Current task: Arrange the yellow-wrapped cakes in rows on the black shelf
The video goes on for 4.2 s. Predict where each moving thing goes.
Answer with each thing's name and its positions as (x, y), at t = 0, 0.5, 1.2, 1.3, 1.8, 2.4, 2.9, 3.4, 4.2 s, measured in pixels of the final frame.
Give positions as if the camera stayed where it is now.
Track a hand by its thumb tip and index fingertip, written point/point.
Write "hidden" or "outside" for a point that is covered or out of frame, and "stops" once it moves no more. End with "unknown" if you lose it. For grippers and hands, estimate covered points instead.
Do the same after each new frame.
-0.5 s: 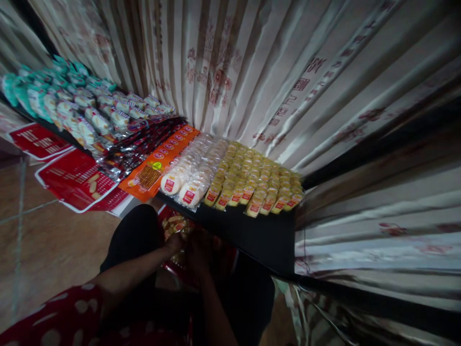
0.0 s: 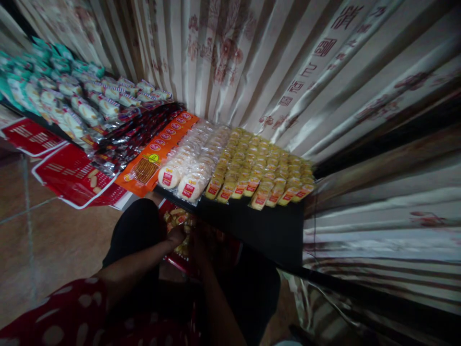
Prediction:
yellow-wrapped cake with red label: hidden hidden hidden hidden hidden (206, 247) (225, 255) (246, 242) (285, 228)
left hand: (183, 234)/(185, 233) (185, 257)/(186, 253) (186, 255)/(188, 252) (187, 258)/(190, 253) unknown
right hand: (192, 240)/(187, 230) (195, 255)/(190, 249) (200, 256)/(195, 250) (202, 253)/(197, 247) (202, 249)/(198, 245) (215, 252)/(217, 246) (236, 268)/(242, 245) (254, 263)/(260, 244) (287, 249)/(300, 237)

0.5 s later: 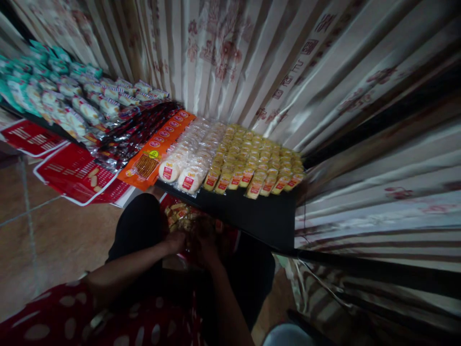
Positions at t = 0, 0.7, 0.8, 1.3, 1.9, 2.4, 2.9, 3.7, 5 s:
yellow-wrapped cake with red label: hidden hidden hidden hidden (206, 235) (224, 238) (242, 226) (277, 212) hidden
right hand: (196, 245)/(191, 240) (201, 246)/(196, 240) (202, 243)/(198, 237) (202, 239)/(199, 236) (215, 238)/(217, 234) (234, 248)/(239, 229) (250, 242)/(256, 227) (279, 230)/(291, 219) unknown

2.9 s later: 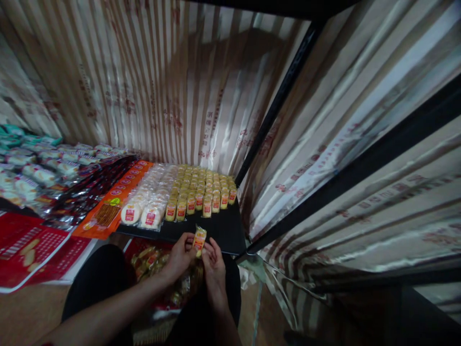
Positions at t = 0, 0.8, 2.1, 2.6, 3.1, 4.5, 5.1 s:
yellow-wrapped cake with red label: (200, 240) (223, 222) hidden hidden (233, 200) stops
left hand: (198, 248)/(197, 240) (220, 224)/(222, 217) unknown
right hand: (204, 249)/(209, 238) (224, 233)/(231, 222) unknown

